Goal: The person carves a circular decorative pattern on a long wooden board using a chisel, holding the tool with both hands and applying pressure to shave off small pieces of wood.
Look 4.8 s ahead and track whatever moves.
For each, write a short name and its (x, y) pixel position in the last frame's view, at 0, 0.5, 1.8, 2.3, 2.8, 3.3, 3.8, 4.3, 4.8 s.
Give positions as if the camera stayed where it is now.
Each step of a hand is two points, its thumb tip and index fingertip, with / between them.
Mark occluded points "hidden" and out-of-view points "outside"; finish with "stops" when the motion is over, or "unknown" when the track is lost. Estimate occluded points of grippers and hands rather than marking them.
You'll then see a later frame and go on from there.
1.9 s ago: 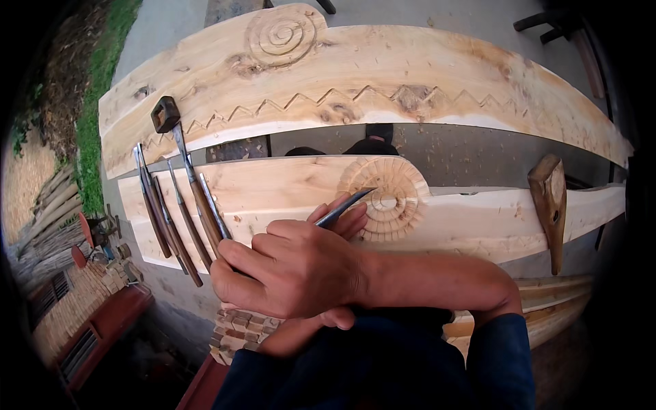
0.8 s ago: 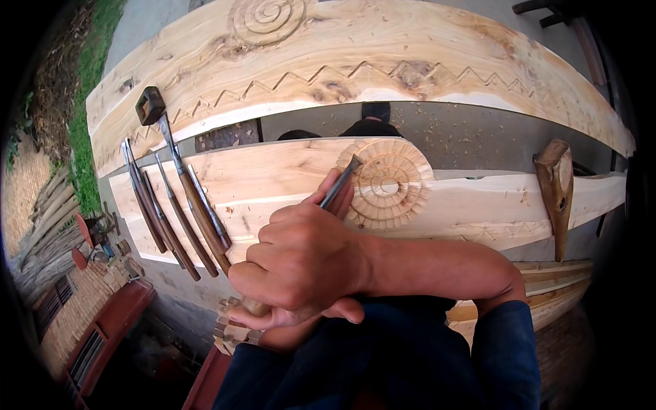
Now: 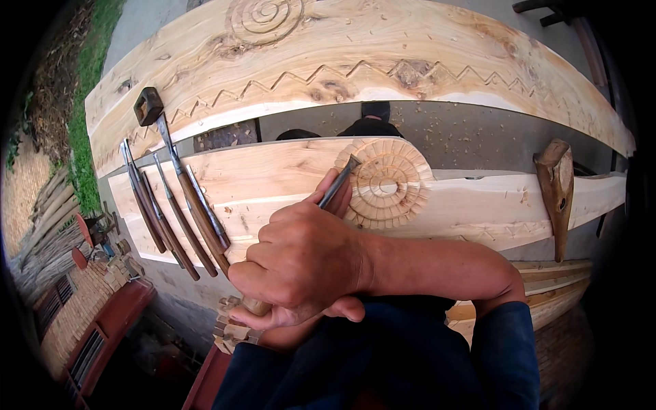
wooden-handled carving chisel: (319, 208) (322, 208) (332, 205) (435, 149) (425, 145) (421, 144) (417, 146) (409, 144) (410, 156)
left hand: (271, 258)/(295, 171) (282, 262)/(299, 170) (316, 295)/(313, 173) (451, 288)/(405, 183) (454, 266)/(414, 175) (455, 264)/(418, 174) (451, 262)/(418, 176) (446, 260)/(416, 175) (435, 265)/(425, 230)
right hand: (245, 311)/(274, 282) (248, 311)/(278, 282) (266, 310)/(291, 283) (618, 133)/(529, 173) (584, 96)/(507, 158) (581, 95)/(504, 159) (582, 93)/(500, 162) (560, 78)/(491, 151) (579, 90)/(508, 168)

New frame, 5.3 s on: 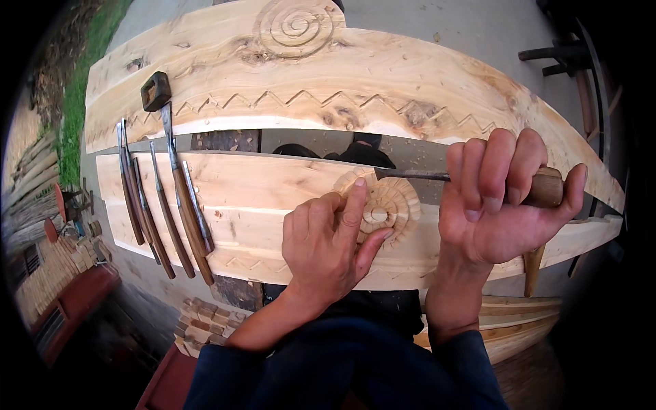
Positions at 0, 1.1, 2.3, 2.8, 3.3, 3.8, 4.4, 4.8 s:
wooden-handled carving chisel: (448, 177) (429, 177) (413, 182) (413, 182) (409, 180) (381, 277) (330, 257) (331, 255)
left hand: (383, 230)/(363, 180) (368, 246)/(353, 247) (415, 270)/(415, 220) (416, 268)/(416, 218) (414, 265)/(415, 217) (362, 252)/(340, 213) (351, 232)/(336, 212) (351, 231)/(337, 210)
right hand: (588, 168)/(522, 201) (581, 167)/(502, 204) (562, 136)/(487, 196) (560, 135)/(486, 195) (548, 126)/(483, 195) (389, 389)/(369, 292) (276, 358)/(310, 324) (275, 356)/(310, 323)

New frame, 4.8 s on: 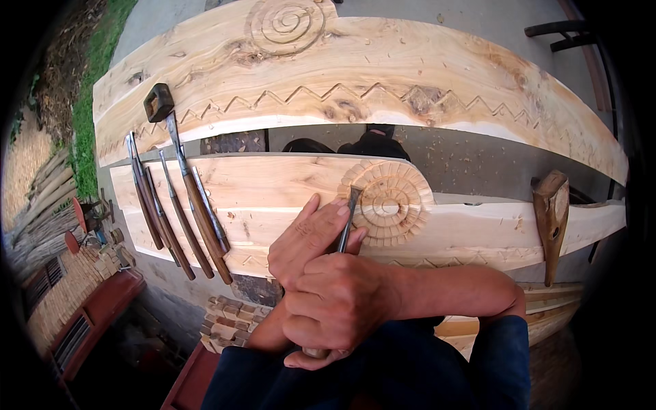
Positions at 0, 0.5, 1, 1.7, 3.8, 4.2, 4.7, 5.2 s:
left hand: (361, 226)/(345, 205) (362, 226)/(346, 205) (359, 223)/(347, 201) (361, 224)/(351, 203) (364, 244)/(345, 213) stops
right hand: (289, 353)/(322, 320) (291, 354)/(320, 319) (277, 348)/(308, 314) (288, 331)/(313, 309) (288, 356)/(317, 321) (286, 352)/(315, 319) (286, 350)/(315, 320) (299, 345)/(320, 318)

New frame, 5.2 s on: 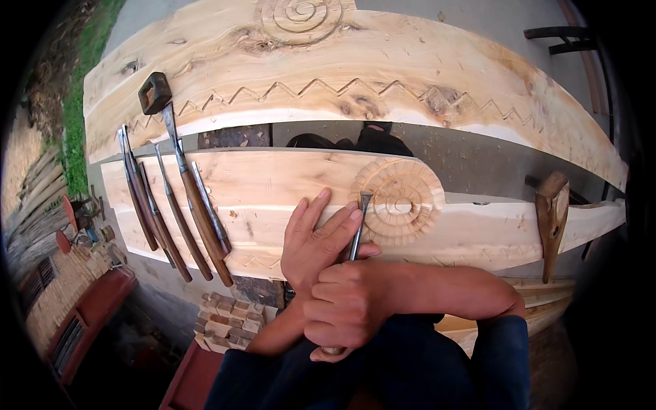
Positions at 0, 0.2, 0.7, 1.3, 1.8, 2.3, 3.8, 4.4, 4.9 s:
wooden-handled carving chisel: (352, 258) (335, 250) (375, 272) (443, 206) (431, 203) (423, 197) (421, 192) (430, 196) (427, 194)
left hand: (375, 243)/(357, 212) (367, 241)/(346, 212) (381, 254)/(373, 219) (465, 288)/(412, 182) (468, 298)/(402, 183) (466, 289)/(400, 178) (472, 282)/(397, 174) (472, 285)/(395, 184) (470, 283)/(403, 176)
right hand: (309, 348)/(330, 319) (288, 341)/(314, 313) (301, 349)/(340, 320) (602, 259)/(514, 248) (598, 240)/(500, 244) (592, 199)/(494, 235) (590, 178)/(495, 224) (593, 148)/(508, 218) (601, 196)/(500, 231)

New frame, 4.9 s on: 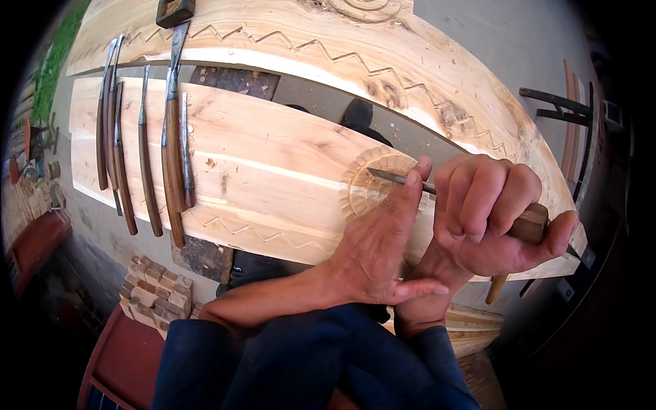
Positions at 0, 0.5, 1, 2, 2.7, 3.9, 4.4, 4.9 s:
wooden-handled carving chisel: (433, 190) (404, 267) (361, 261) (357, 253) (339, 247) (318, 267) (331, 270) (348, 284)
left hand: (439, 286)/(413, 169) (377, 250)/(394, 218) (360, 235)/(368, 212) (356, 231)/(364, 205) (345, 239)/(356, 204) (344, 215)/(356, 196) (353, 223)/(367, 204) (346, 225)/(367, 209)
right hand: (580, 220)/(499, 233) (472, 387)/(420, 340) (352, 391)/(361, 336) (347, 385)/(341, 326) (293, 365)/(311, 318) (239, 344)/(290, 332) (258, 355)/(310, 340) (296, 384)/(334, 353)

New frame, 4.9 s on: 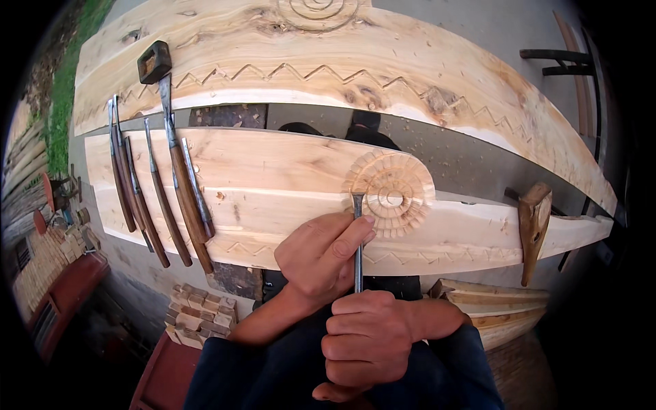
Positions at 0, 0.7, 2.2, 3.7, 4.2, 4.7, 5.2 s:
wooden-handled carving chisel: (359, 291) (356, 284) (355, 283) (403, 284) (424, 173) (402, 161) (398, 164)
left hand: (357, 233)/(370, 216) (352, 230)/(368, 210) (359, 228)/(369, 210) (391, 240)/(387, 206) (347, 195)/(339, 183) (319, 171)/(335, 148) (322, 172)/(336, 151)
right hand: (312, 388)/(351, 358) (308, 377)/(347, 352) (303, 375)/(347, 353) outside/(392, 346) (548, 46)/(495, 129) (502, 23)/(448, 123) (507, 19)/(454, 121)

